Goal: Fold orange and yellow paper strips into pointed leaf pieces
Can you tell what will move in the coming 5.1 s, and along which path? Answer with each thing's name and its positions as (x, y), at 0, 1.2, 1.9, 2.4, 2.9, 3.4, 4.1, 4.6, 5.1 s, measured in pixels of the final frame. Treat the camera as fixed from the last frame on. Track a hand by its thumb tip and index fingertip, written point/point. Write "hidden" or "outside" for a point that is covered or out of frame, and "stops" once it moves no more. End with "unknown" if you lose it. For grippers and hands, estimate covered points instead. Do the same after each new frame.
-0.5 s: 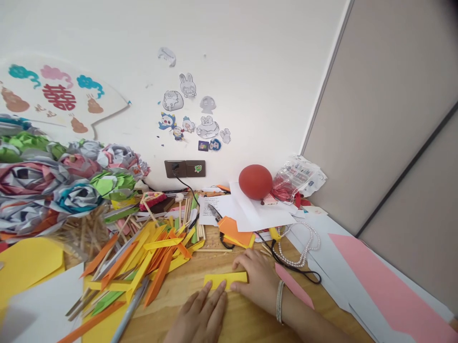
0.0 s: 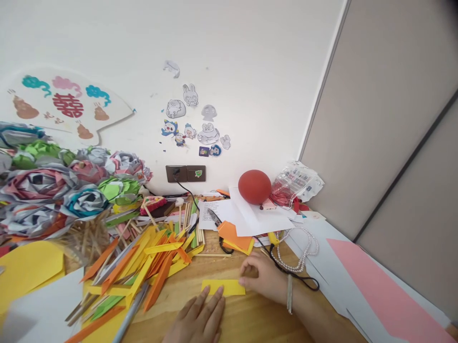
yellow paper strip: (223, 287) (220, 314) (220, 301) (217, 296) (216, 294) (216, 294) (217, 295) (214, 295) (220, 290)
right hand: (242, 284)/(242, 276) (227, 298)/(218, 312) (228, 320)/(232, 327) (225, 317)/(228, 310) (221, 307)/(225, 307) (223, 306)/(226, 307) (227, 304)/(227, 295) (218, 323)/(224, 292) (235, 284)/(238, 270)

